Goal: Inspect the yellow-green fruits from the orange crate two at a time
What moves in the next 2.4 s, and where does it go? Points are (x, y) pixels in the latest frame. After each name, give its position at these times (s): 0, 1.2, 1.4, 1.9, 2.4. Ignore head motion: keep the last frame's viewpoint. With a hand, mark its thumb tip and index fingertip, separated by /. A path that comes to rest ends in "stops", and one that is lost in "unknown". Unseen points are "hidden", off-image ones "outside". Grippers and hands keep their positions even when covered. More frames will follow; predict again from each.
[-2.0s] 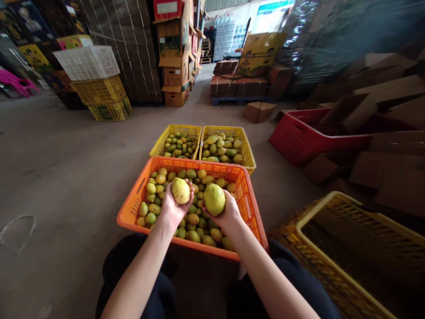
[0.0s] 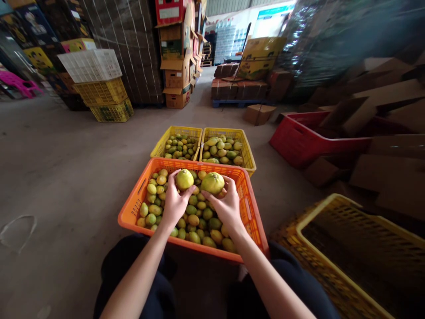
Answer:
large yellow-green fruit: (212, 183) (217, 191) (217, 193) (223, 188) (225, 191)
left hand: (194, 189)/(180, 173) (170, 174)/(186, 175) (175, 177)/(186, 174) stops
right hand: (203, 192)/(218, 177) (223, 178)/(217, 181) (221, 181)/(214, 183) (229, 180)/(222, 179) (230, 179)/(223, 182)

